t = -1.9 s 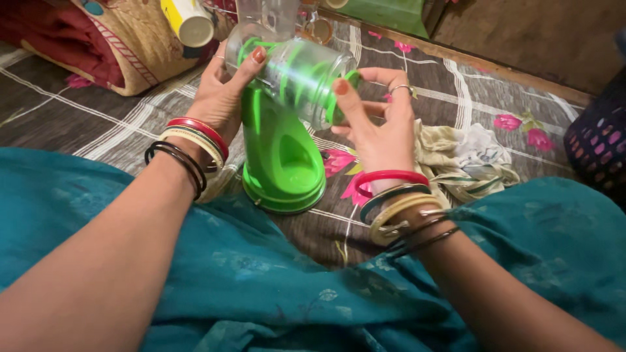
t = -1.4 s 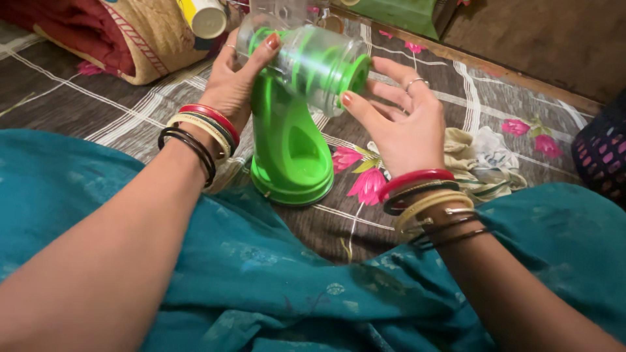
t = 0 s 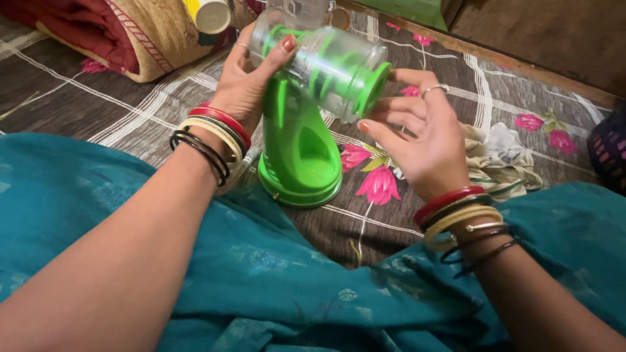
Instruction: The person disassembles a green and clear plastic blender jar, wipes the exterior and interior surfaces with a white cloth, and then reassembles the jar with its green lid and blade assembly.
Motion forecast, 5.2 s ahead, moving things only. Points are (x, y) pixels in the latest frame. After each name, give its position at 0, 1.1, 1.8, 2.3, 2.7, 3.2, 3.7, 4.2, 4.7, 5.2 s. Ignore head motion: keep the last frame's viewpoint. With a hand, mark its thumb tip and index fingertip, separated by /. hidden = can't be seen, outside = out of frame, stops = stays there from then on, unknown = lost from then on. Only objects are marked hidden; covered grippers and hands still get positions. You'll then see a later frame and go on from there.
green and clear plastic juicer: (301, 96) (302, 94) (303, 95) (303, 97) (304, 98) (309, 101) (320, 104) (312, 100) (316, 98) (315, 95)
green screw cap: (372, 89) (374, 85) (378, 87) (378, 92) (376, 90) (381, 93) (402, 112) (390, 108) (389, 102) (388, 100)
left hand: (290, 45)/(284, 17) (292, 40)/(282, 15) (296, 44)/(286, 18) (296, 49)/(286, 20) (295, 47)/(285, 20) (210, 9)/(300, 25) (293, 32)/(311, 54) (277, 30)/(301, 37) (280, 33)/(294, 29) (320, 90)/(312, 75)
right hand: (369, 123)/(396, 80) (371, 103)/(394, 73) (377, 87)/(383, 74) (381, 89)/(390, 74) (379, 95)/(393, 70) (378, 99)/(393, 75) (398, 120)/(419, 94) (377, 116)/(406, 88) (371, 118)/(405, 73) (366, 130)/(405, 71)

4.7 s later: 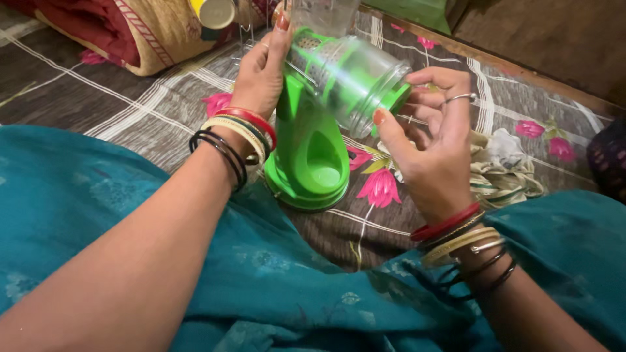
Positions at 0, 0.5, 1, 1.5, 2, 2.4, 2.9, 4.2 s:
green and clear plastic juicer: (318, 98) (317, 95) (292, 77) (301, 82) (295, 80) (311, 81) (308, 80) (300, 81)
green screw cap: (393, 105) (393, 102) (370, 62) (380, 68) (374, 67) (395, 71) (392, 66) (385, 68)
white cloth: (497, 166) (497, 166) (497, 166) (497, 166) (473, 168) (406, 166) (375, 156) (329, 138)
left hand: (282, 30)/(296, 25) (321, 90)/(313, 73) (309, 75)/(267, 49) (320, 78)/(279, 46) (308, 72)/(272, 46) (338, 85)/(275, 57) (333, 78)/(287, 56) (294, 47)/(266, 48)
right hand: (374, 120)/(410, 76) (369, 133)/(410, 73) (402, 158)/(455, 101) (318, 195)/(309, 147) (400, 175)/(431, 142) (367, 158)/(368, 157) (308, 176)/(321, 160) (283, 174)/(301, 129)

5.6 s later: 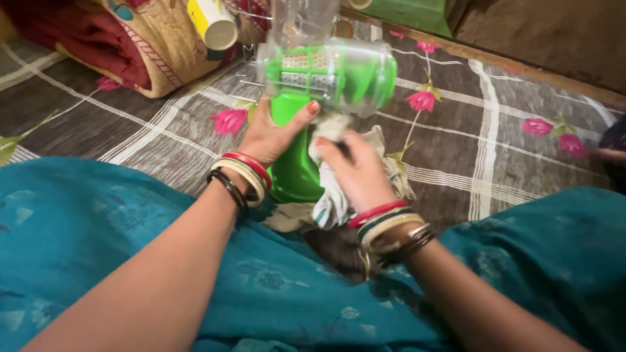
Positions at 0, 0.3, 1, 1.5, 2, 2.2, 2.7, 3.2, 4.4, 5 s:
green and clear plastic juicer: (307, 98) (305, 95) (310, 101) (311, 100) (313, 96) (316, 92) (338, 97) (351, 107) (337, 75) (373, 86)
white cloth: (352, 174) (350, 173) (345, 179) (338, 171) (367, 161) (376, 156) (391, 149) (392, 162) (408, 107) (434, 145)
left hand: (315, 108)/(291, 97) (313, 109)/(291, 96) (319, 109)/(297, 92) (320, 110)/(284, 95) (326, 106)/(288, 91) (329, 115)/(290, 93) (347, 89)/(313, 43) (381, 78)/(347, 44) (372, 78)/(340, 0) (408, 115)/(388, 21)
right hand: (320, 143)/(316, 135) (315, 171)/(317, 172) (332, 129)/(328, 125) (341, 113)/(334, 107) (350, 38)/(358, 17) (357, 15)/(374, 28) (380, 13)/(385, 19) (413, 13)/(397, 19) outside (416, 58)/(404, 59)

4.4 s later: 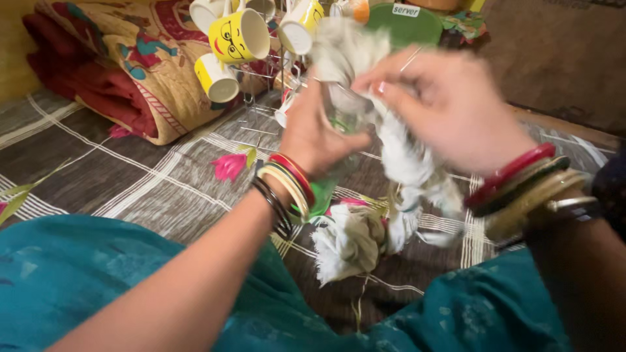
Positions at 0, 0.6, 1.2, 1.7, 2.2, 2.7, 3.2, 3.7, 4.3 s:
green and clear plastic juicer: (337, 132) (370, 142) (352, 133) (342, 135) (364, 138) (366, 141) (370, 146) (401, 155) (329, 135)
white cloth: (401, 166) (429, 197) (401, 198) (400, 169) (401, 211) (401, 215) (404, 221) (435, 233) (376, 218)
left hand: (369, 135)/(339, 70) (404, 167)/(381, 88) (395, 148)/(356, 90) (371, 132)/(342, 72) (403, 147)/(364, 106) (403, 164)/(367, 113) (407, 178)/(381, 114) (423, 197)/(414, 116) (363, 126)/(342, 72)
right hand: (393, 74)/(376, 64) (407, 121)/(397, 120) (400, 113)/(358, 111) (417, 34)/(417, 42) (379, 175)/(374, 154) (372, 176)/(381, 136) (372, 187)/(371, 130) (422, 224)/(412, 183) (400, 170)/(391, 122)

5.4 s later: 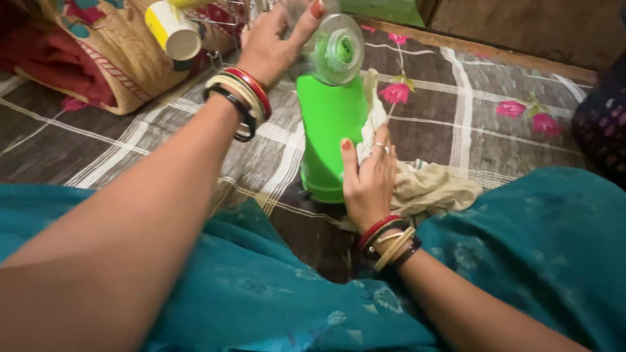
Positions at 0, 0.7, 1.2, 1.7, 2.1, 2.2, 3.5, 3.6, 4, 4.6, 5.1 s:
green and clear plastic juicer: (331, 88) (323, 93) (275, 91) (281, 88) (295, 87) (300, 89) (357, 102) (339, 102) (372, 102) (366, 86) (374, 92)
white cloth: (411, 176) (396, 160) (323, 142) (335, 149) (345, 147) (355, 150) (404, 158) (396, 159) (404, 165) (401, 156) (412, 161)
left hand: (320, 15)/(293, 29) (341, 49)/(312, 42) (270, 40)/(257, 38) (290, 50)/(261, 41) (316, 60)/(284, 41) (322, 62)/(287, 40) (362, 78)/(342, 53) (310, 58)/(312, 55) (352, 69)/(339, 38) (355, 96)/(341, 28) (370, 100)/(352, 38)
right hand: (346, 143)/(381, 119) (361, 88)/(361, 77) (303, 97)/(289, 75) (334, 53)/(365, 76) (361, 88)/(385, 102) (359, 114)/(346, 103) (411, 115)/(410, 91) (405, 129)/(403, 93) (393, 115)/(428, 73) (398, 101)/(414, 67) (406, 109)/(415, 76)

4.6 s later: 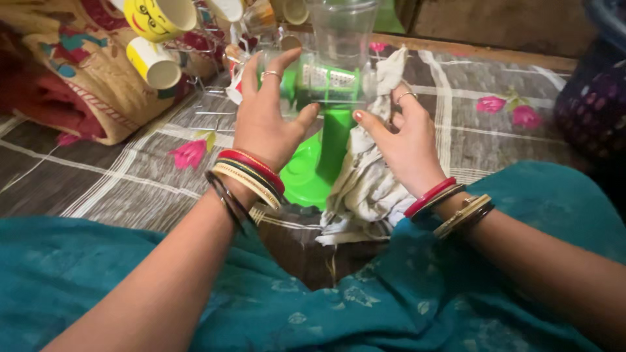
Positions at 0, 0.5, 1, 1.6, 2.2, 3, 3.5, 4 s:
green and clear plastic juicer: (326, 103) (335, 107) (341, 104) (347, 112) (341, 108) (352, 109) (349, 109) (342, 108)
white cloth: (367, 166) (378, 170) (380, 170) (390, 166) (385, 167) (395, 165) (396, 164) (384, 165)
left hand: (316, 113)/(293, 51) (333, 115)/(307, 58) (332, 112)/(305, 49) (340, 119)/(309, 56) (337, 114)/(304, 53) (343, 119)/(315, 54) (342, 120)/(312, 55) (334, 120)/(303, 57)
right hand: (358, 115)/(371, 80) (366, 122)/(373, 89) (368, 142)/(391, 92) (375, 122)/(392, 83) (378, 126)/(373, 99) (384, 122)/(401, 89) (379, 124)/(397, 77) (385, 108)/(373, 100)

